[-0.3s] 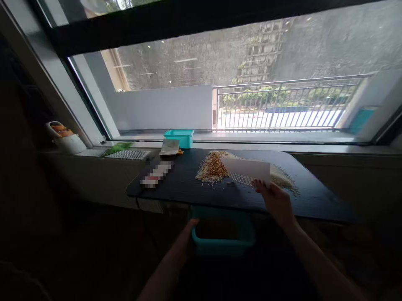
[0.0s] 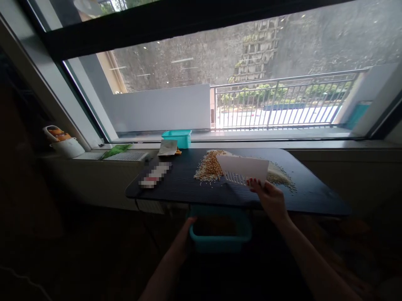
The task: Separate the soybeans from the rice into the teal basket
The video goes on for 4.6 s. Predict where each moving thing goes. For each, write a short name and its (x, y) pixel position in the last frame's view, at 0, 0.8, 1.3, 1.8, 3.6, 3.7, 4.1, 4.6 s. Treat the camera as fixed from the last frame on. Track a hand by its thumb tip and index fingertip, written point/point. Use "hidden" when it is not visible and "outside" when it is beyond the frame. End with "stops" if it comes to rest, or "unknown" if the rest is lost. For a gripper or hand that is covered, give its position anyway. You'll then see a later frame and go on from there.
white slotted plastic scraper: (243, 170) (228, 164) (205, 160) (208, 165) (254, 173) (276, 172) (265, 197) (255, 172)
teal plastic basket with soybeans: (219, 229) (212, 230) (212, 230) (209, 227) (222, 234) (233, 236) (242, 237) (234, 235)
left hand: (197, 215)/(205, 217) (190, 217)/(199, 218) (188, 218)/(196, 220) (186, 212)/(195, 215) (194, 209)/(205, 216) (206, 209)/(217, 217) (211, 210)/(222, 218) (205, 210)/(216, 218)
right hand: (251, 181)/(249, 182) (234, 176)/(235, 179) (214, 166)/(216, 170) (215, 169)/(218, 171) (259, 173)/(261, 174) (281, 184)/(282, 183) (274, 213)/(275, 219) (263, 185)/(265, 190)

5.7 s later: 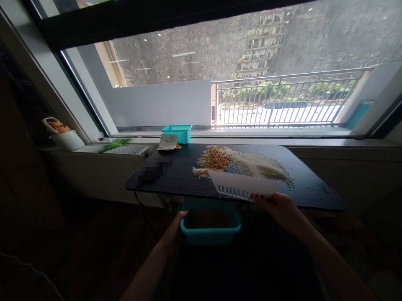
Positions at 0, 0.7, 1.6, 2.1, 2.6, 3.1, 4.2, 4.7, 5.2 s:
white slotted plastic scraper: (242, 186) (227, 165) (234, 162) (232, 164) (229, 166) (219, 167) (239, 165) (227, 173) (219, 170)
right hand: (253, 196)/(253, 198) (235, 173)/(235, 174) (242, 172)/(240, 175) (240, 173)/(239, 176) (239, 174)/(237, 177) (230, 176)/(229, 178) (246, 173)/(245, 178) (240, 182)/(239, 185) (231, 179)/(229, 180)

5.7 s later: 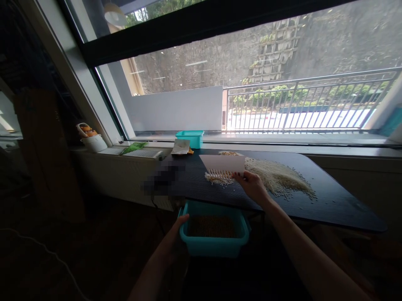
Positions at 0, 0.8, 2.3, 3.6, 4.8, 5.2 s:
teal plastic basket with soybeans: (214, 230) (205, 226) stops
left hand: (189, 214)/(197, 214) (182, 212)/(190, 214) stops

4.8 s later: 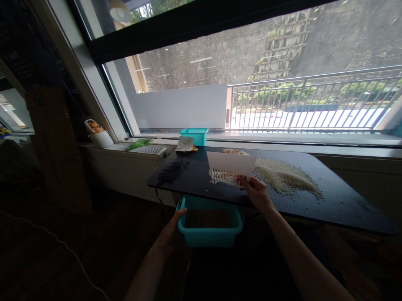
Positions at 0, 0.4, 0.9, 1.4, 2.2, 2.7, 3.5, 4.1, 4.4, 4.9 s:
white slotted plastic scraper: (231, 167) (230, 168) (228, 174) (228, 178) (183, 180) (254, 162) (256, 168) (253, 169) (253, 170) (248, 170)
teal plastic basket with soybeans: (210, 222) (209, 222) (210, 222) (209, 221) (187, 219) (204, 224) (226, 228) stops
left hand: (187, 207)/(196, 208) (187, 208)/(196, 209) (187, 208)/(194, 210) (186, 207)/(194, 210) (168, 208)/(174, 209) (182, 210)/(188, 211) (200, 210)/(209, 213) stops
right hand: (239, 177)/(236, 178) (238, 178)/(235, 179) (238, 186)/(236, 188) (237, 193)/(234, 194) (196, 187)/(199, 197) (258, 176)/(256, 178) (262, 177)/(260, 182) (261, 178)/(260, 182) (260, 178)/(259, 183) (258, 181)/(256, 186)

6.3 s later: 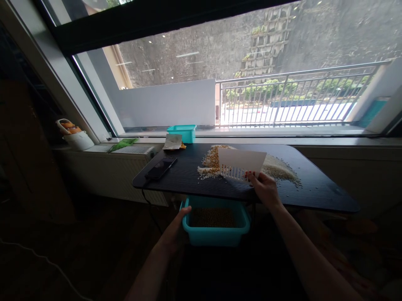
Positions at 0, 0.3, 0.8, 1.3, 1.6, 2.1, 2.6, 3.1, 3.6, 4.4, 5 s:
white slotted plastic scraper: (241, 164) (234, 161) (229, 161) (233, 163) (231, 162) (228, 163) (215, 169) (237, 181) (252, 161) (245, 166) (266, 191)
teal plastic basket with soybeans: (215, 221) (214, 221) (214, 221) (213, 220) (214, 220) (213, 220) (210, 218) (214, 222) (223, 223) (223, 222) (226, 224)
left hand: (190, 206)/(198, 207) (189, 206)/(197, 208) (189, 206)/(196, 206) (188, 206)/(196, 207) (188, 205)/(196, 206) (188, 205)/(196, 207) (186, 206)/(194, 207) (189, 207)/(197, 208) (196, 205)/(204, 209) stops
right hand: (246, 172)/(244, 175) (242, 169)/(240, 172) (238, 169)/(236, 172) (241, 170)/(240, 175) (240, 170)/(238, 174) (237, 171)/(235, 175) (228, 178)/(226, 181) (249, 192)/(246, 190) (258, 171)/(257, 174) (252, 177)/(251, 179) (275, 205)/(274, 203)

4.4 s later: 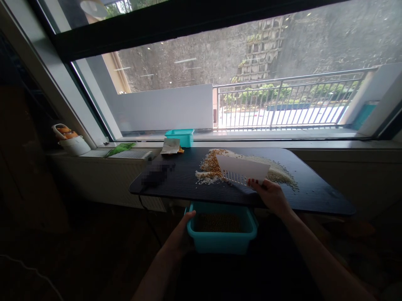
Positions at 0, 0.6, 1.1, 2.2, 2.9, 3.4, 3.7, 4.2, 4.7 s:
white slotted plastic scraper: (242, 170) (263, 195) (246, 167) (246, 168) (239, 189) (247, 164) (241, 165) (235, 170) (242, 174)
right hand: (249, 181)/(248, 183) (273, 210)/(271, 207) (251, 178)/(251, 181) (253, 180)/(252, 182) (251, 202)/(248, 201) (251, 174)/(251, 177) (246, 175)/(246, 178) (242, 180)/(241, 182) (249, 185)/(247, 185)

